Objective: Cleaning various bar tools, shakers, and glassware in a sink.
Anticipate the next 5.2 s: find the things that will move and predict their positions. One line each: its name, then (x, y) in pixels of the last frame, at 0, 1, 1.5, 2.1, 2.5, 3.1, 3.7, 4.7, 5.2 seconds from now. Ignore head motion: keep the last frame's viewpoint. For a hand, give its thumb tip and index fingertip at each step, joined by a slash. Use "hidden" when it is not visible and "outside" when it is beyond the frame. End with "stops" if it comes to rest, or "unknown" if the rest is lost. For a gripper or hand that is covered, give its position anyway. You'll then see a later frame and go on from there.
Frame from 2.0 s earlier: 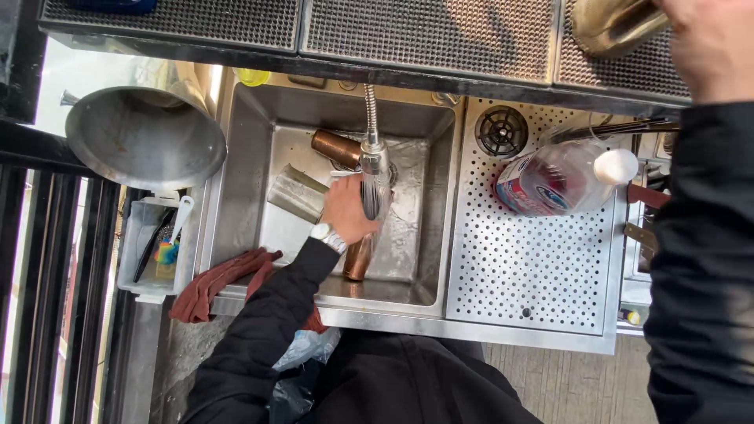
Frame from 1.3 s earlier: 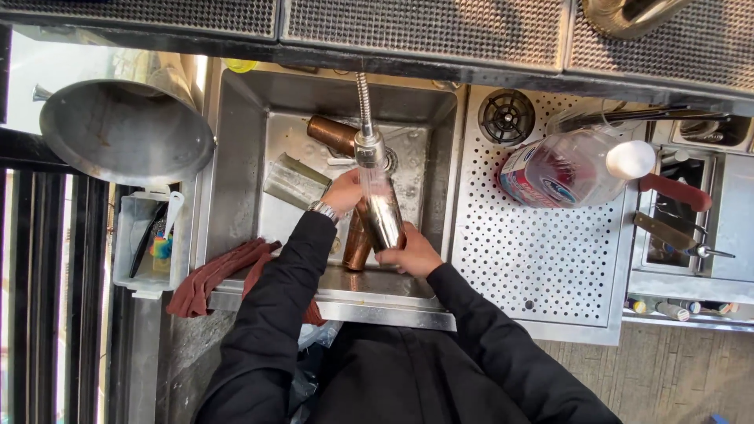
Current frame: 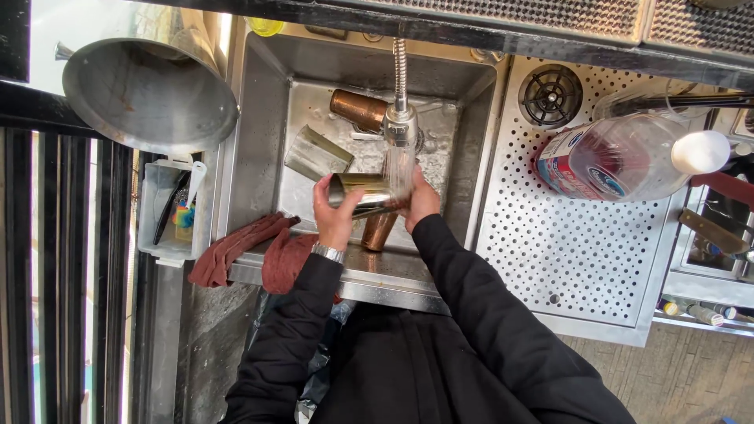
gold-tinted steel shaker tin: (363, 193) (429, 181) (423, 190) (422, 187) (424, 190) (450, 180) outside hidden outside
left hand: (360, 193)/(337, 177) (427, 184)/(412, 188) (418, 168)/(412, 174) (426, 167)/(411, 177) (422, 166)/(405, 171) (397, 159)/(408, 164) (403, 182)/(416, 177) (413, 188)/(417, 191) (414, 182)/(416, 185)
right hand: (415, 174)/(406, 169) (449, 171)/(427, 174) (449, 182)/(439, 184) (446, 180)/(431, 180) (450, 184)/(438, 189) (452, 194)/(482, 164) outside unknown

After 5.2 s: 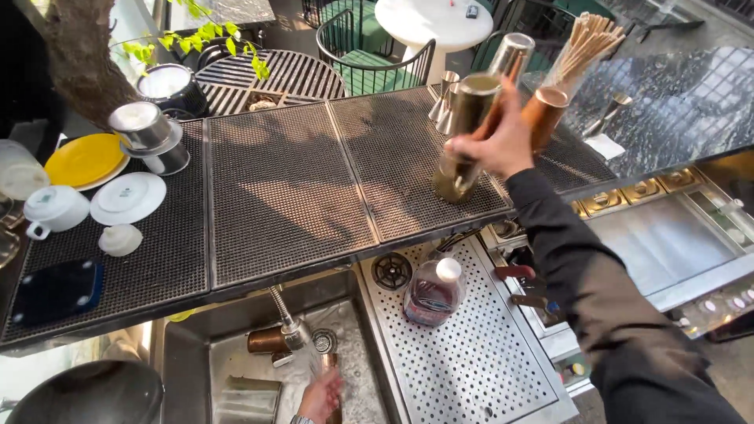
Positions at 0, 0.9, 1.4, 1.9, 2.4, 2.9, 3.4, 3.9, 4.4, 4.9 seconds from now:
gold metal shaker tin: (456, 174) (543, 78) (522, 90) hidden hidden hidden hidden hidden hidden hidden
gold-tinted steel shaker tin: (474, 112) (560, 56) (532, 75) hidden hidden hidden hidden hidden hidden hidden
small copper shaker tin: (266, 340) (266, 340) (266, 340) (266, 340) (286, 337) (316, 421) (322, 381) (297, 394) (324, 365) (325, 367)
left hand: (334, 369)/(338, 371) (320, 378)/(326, 377) (305, 398)/(312, 390) (320, 392)/(326, 388) (272, 343)/(266, 325) (307, 398)/(319, 402) (297, 363)/(307, 357) (298, 390)/(270, 396) (334, 364)/(299, 351) (308, 352)/(305, 348)
right hand: (452, 139)/(491, 83) (549, 79)/(569, 62) (540, 145)/(529, 110) unknown

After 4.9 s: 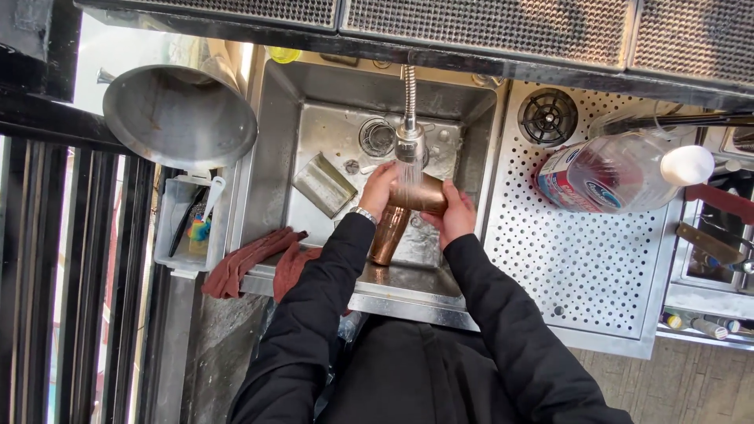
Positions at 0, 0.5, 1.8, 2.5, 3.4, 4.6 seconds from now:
small copper shaker tin: (418, 193) (433, 203) (432, 196) (428, 196) (465, 212) hidden
left hand: (405, 168)/(401, 161) (430, 190)/(426, 197) (427, 176)/(435, 179) (423, 172)/(421, 182) (402, 220)/(385, 202) (384, 244)/(373, 221)
right hand: (446, 184)/(438, 185) (448, 182)/(429, 191) (449, 177)/(432, 175) (452, 181)/(437, 179) (461, 224)/(495, 190) (698, 157)/(694, 140)

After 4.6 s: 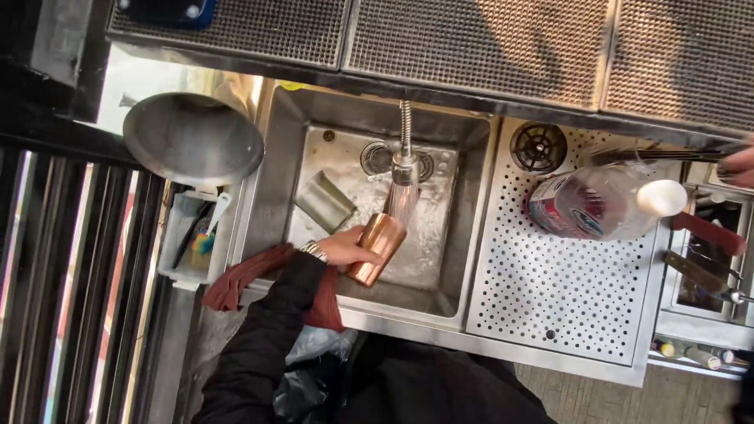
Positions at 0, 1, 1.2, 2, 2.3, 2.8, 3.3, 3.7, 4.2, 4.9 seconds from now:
copper shaker tin: (377, 249) (400, 217) (391, 215) (417, 216) (423, 222) (421, 215) (424, 228) (418, 222) (417, 224) (417, 230)
left hand: (381, 260)/(372, 237) (392, 211)/(374, 192) (397, 211)/(368, 193) (422, 201)/(422, 212) (424, 201)/(421, 211) (395, 193)/(390, 200) (425, 223)/(410, 222) (426, 224)/(412, 225) (421, 207)/(414, 212) (413, 260)/(399, 244)
right hand: (664, 187)/(659, 173) (431, 205)/(412, 209) (428, 203)/(408, 209) (445, 209)/(426, 209) (448, 209)/(433, 206) (431, 214)/(434, 205) (444, 215)/(428, 212) (440, 210)/(420, 212) (441, 215)/(419, 217) (446, 232)/(446, 226)

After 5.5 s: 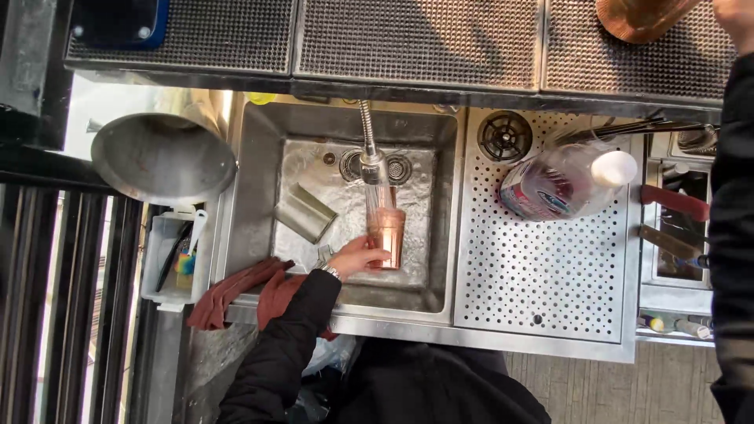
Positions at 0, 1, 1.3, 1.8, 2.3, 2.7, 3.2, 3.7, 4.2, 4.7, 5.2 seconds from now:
copper shaker tin: (646, 16) (619, 39) stops
small copper shaker tin: (385, 238) (383, 211) (393, 213) (413, 225) (407, 219) (417, 225) (573, 45) (515, 43) stops
large copper shaker tin: hidden (385, 237) (385, 237) hidden hidden hidden (384, 247) (396, 257) (397, 264) (393, 234) (391, 237)
small shiny copper shaker tin: hidden hidden hidden (373, 195) (373, 195) (374, 207) (376, 217) (379, 220) (378, 224) (335, 207) (367, 205)
left hand: (388, 254)/(387, 251) (378, 210)/(354, 193) (393, 218)/(365, 186) (412, 219)/(407, 222) (411, 208)/(401, 213) (375, 225)/(365, 223) (402, 262)/(388, 263) (400, 264)/(400, 278) (376, 211)/(373, 201) (358, 214)/(320, 194) (362, 205)/(360, 198)
right hand: (678, 92)/(683, 67) (412, 198)/(390, 204) (422, 201)/(403, 203) (422, 206)/(404, 211) (415, 206)/(400, 209) (415, 225)/(427, 207) (584, 50)/outside (407, 241)/(422, 224) (392, 279)/(390, 248) (391, 269)/(408, 230) (397, 233)/(386, 237)

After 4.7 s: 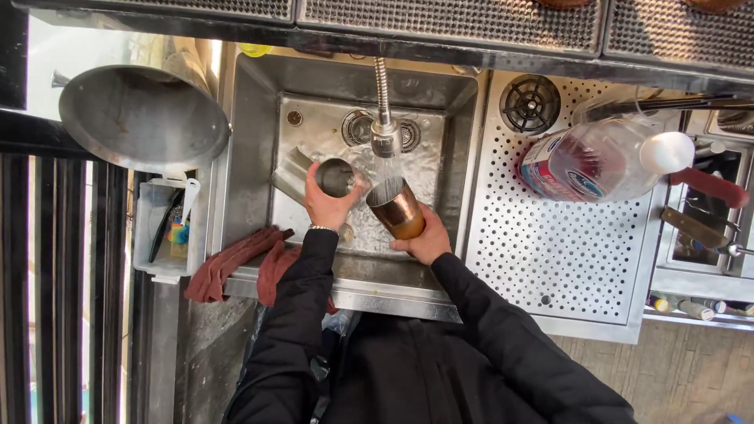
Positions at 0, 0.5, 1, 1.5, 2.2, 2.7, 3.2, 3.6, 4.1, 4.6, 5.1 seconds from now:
large copper shaker tin: (397, 210) (396, 214) (374, 177) (411, 195) (415, 194) (412, 191) (401, 191) (410, 192) (423, 217) (509, 59) outside
small shiny copper shaker tin: (336, 179) (370, 178) (364, 142) (364, 142) (364, 142) (364, 142) (364, 142) (364, 142) (366, 167) (387, 210) (398, 200)
left hand: (360, 187)/(319, 163) (364, 176)/(362, 169) (358, 163)/(332, 143) (408, 190)/(403, 179) (416, 189)/(398, 187) (418, 174)/(398, 179) (431, 192)/(421, 206) (402, 179)/(395, 180) (377, 162)/(363, 146) (398, 227)/(389, 187) (407, 202)/(387, 148)
right hand: (394, 246)/(413, 205) (402, 211)/(389, 213) (412, 167)/(390, 171) (436, 184)/(414, 186) (430, 179)/(413, 183) (433, 181)/(412, 181) (434, 181)/(419, 185) (445, 183)/(426, 186) (462, 222)/(454, 220) (512, 74)/outside outside

